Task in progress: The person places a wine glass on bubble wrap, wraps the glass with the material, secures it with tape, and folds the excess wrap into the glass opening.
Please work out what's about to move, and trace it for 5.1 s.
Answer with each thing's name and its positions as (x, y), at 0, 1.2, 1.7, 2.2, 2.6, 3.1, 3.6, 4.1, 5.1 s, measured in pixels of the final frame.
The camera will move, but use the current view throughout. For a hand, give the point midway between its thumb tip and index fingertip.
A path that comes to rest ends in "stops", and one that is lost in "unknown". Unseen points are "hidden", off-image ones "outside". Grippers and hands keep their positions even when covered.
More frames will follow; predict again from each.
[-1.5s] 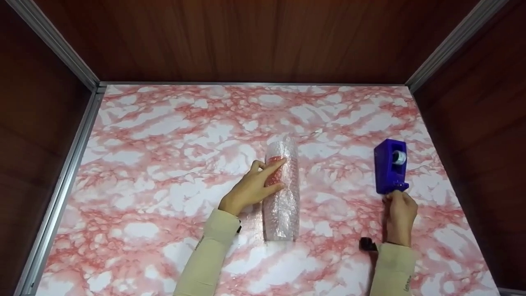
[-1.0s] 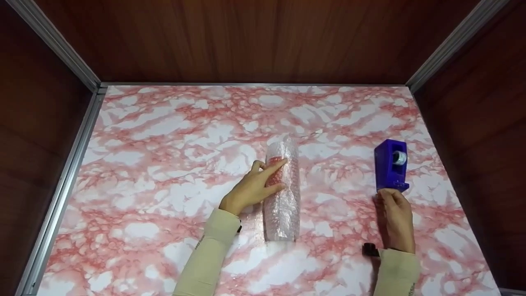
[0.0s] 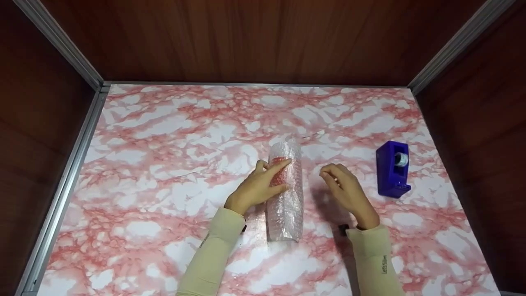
red wine glass in bubble wrap: (285, 187) (285, 189) (286, 189) (285, 190) (286, 189) (287, 189) (292, 181) (299, 169) (299, 172)
left hand: (294, 170) (295, 170) (295, 170) (289, 162) (282, 160) (285, 164) (289, 155) (293, 163) (291, 171)
right hand: (325, 172) (291, 169) (299, 163) (300, 163) (300, 164) (299, 166) (308, 158) (312, 166) (318, 175)

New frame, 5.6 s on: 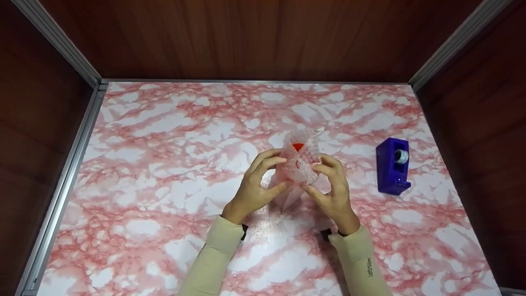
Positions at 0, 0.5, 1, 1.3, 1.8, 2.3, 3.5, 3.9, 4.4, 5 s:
right hand: (312, 173) (311, 178) (310, 180) (310, 182) (307, 180) (302, 182) (303, 183) (306, 179) (307, 166) (304, 168)

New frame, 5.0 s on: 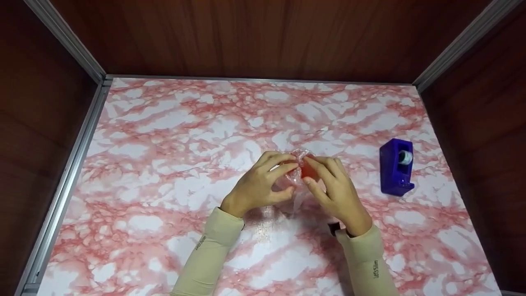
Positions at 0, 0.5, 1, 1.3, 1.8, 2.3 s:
left hand: (300, 173) (299, 180) stops
right hand: (309, 167) (308, 183) (310, 182) (315, 154) (308, 157) (307, 155)

